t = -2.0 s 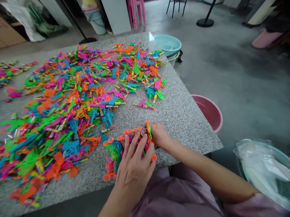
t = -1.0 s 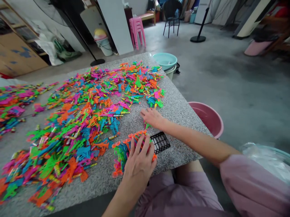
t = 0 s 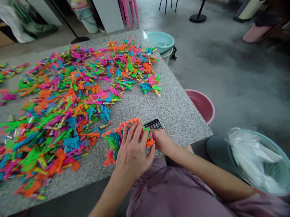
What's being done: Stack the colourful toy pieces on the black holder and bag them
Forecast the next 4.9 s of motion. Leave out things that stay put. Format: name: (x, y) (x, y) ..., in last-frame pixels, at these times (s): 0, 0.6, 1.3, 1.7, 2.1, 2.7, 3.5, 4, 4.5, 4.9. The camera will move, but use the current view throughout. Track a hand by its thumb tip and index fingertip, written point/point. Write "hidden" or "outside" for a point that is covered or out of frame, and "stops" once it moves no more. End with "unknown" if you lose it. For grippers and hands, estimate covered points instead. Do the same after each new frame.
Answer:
green toy gun: (157, 89) (155, 89) (164, 115) (145, 123) (144, 124) (145, 126) (145, 126) (145, 126) (145, 126) hidden
blue toy gun: (145, 87) (145, 87) (145, 87) (145, 87) (145, 87) (135, 100) (149, 106) (155, 135) (151, 137) hidden
right hand: (152, 140)/(147, 139) (154, 97)/(155, 93) (157, 123)/(155, 118) (146, 127)/(142, 124) (144, 123)/(138, 120) (136, 116)/(129, 109) (151, 119)/(149, 106) (154, 141)/(149, 122) (153, 132)/(144, 117) (142, 103)/(138, 102)

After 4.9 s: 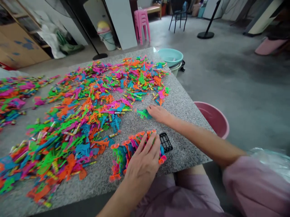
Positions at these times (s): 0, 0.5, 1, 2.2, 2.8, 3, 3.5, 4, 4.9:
black holder with stacked toy guns: (140, 153) (142, 152) (138, 154) (138, 153) (138, 154) (138, 152) (135, 156) (137, 154) (132, 157)
green and blue toy gun: (144, 113) (163, 133) (162, 138) (155, 138) (154, 137) hidden hidden hidden hidden
orange and blue toy gun: (159, 101) (159, 101) (159, 101) (159, 101) (159, 101) (159, 100) (151, 113) (173, 141) (158, 150)
right hand: (152, 114)/(148, 113) (156, 136)/(156, 134) (157, 137)/(156, 136) (153, 137)/(151, 138) (152, 137)/(149, 136) (161, 115)/(156, 111) (159, 110)/(157, 112) (164, 150)/(164, 147) (160, 145)/(156, 143)

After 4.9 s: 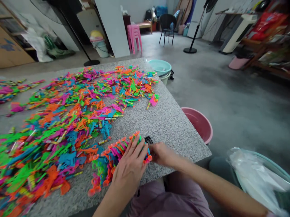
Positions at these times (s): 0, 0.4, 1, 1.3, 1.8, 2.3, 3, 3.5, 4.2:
pink toy gun: (153, 101) (154, 111) (156, 130) (145, 137) (140, 135) (140, 135) hidden hidden hidden
blue and orange toy gun: hidden hidden hidden hidden hidden (151, 107) (165, 139) (150, 153) hidden
green toy gun: hidden hidden (156, 97) (156, 97) (156, 97) (156, 97) (156, 97) (156, 97) (157, 104)

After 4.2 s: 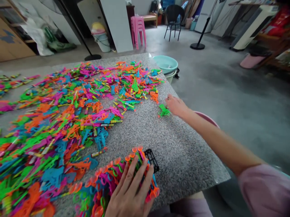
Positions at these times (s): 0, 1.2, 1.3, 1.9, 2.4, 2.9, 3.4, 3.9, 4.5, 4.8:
black holder with stacked toy guns: (118, 184) (117, 187) (117, 188) (121, 176) (121, 176) (121, 176) (121, 176) (118, 186) (116, 187) (112, 192)
green toy gun: (164, 110) (156, 149) (159, 150) outside outside outside (197, 168) (192, 151) stops
orange toy gun: (154, 96) (154, 96) (154, 96) (154, 96) (154, 96) (154, 96) (154, 96) (154, 96) (176, 121) (160, 154)
left hand: (148, 187)/(153, 167) (152, 186)/(156, 168) (153, 186)/(156, 168) outside/(208, 211) outside outside (204, 193)/(188, 168) (156, 208)/(160, 181) (160, 192)/(155, 175) (154, 195)/(155, 180)
right hand: (169, 108)/(166, 108) (146, 154)/(148, 140) (153, 152)/(153, 143) outside/(207, 208) outside outside (202, 182)/(198, 170) (169, 97)/(162, 91) (169, 132)/(170, 130) (152, 158)/(152, 156)

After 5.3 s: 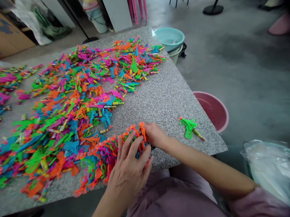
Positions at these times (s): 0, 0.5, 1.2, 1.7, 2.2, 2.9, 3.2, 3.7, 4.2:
black holder with stacked toy guns: (116, 158) (113, 154) (114, 152) (111, 154) (110, 153) (107, 158) (109, 160) (113, 156) (109, 160)
green toy gun: (189, 127) (189, 127) (189, 127) (192, 127) (154, 137) (142, 146) hidden hidden hidden
orange toy gun: (143, 132) (137, 128) (133, 128) (129, 128) stops
left hand: (148, 158)/(152, 148) (148, 157)/(149, 150) (147, 155)/(147, 146) (144, 152)/(144, 147) (143, 153)/(144, 147) (141, 148)/(140, 138) (140, 149)/(141, 139) (136, 151)/(139, 139) (137, 153)/(141, 141)
right hand: (143, 135)/(140, 134) (136, 133)/(135, 131) (134, 131)/(131, 130) (199, 133)/(197, 134) (150, 147)/(150, 143) (146, 149)/(143, 146) (146, 157)/(142, 151) (141, 77)/(142, 76) unknown

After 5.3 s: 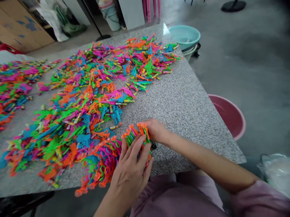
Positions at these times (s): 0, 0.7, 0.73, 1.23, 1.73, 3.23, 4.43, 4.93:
black holder with stacked toy guns: (118, 158) (110, 161) (110, 161) (111, 160) (116, 158) (113, 159) (113, 163) (114, 178)
green and pink toy gun: hidden hidden hidden (146, 99) (168, 121) hidden hidden hidden
blue and green toy gun: hidden hidden hidden (147, 110) (150, 110) (160, 114) (147, 132) (147, 137)
left hand: (149, 156)/(152, 144) (148, 157)/(152, 145) (147, 157)/(151, 145) (145, 155)/(151, 143) (151, 155)/(153, 143) (146, 161)/(153, 145) (151, 164)/(151, 147) (143, 178)/(149, 161)
right hand: (143, 132)/(143, 133) (142, 100)/(141, 93) (142, 95)/(141, 89) (143, 106)/(151, 102) (162, 133)/(165, 127) (166, 117)/(163, 118) (149, 136)/(142, 131) (159, 142)/(154, 138)

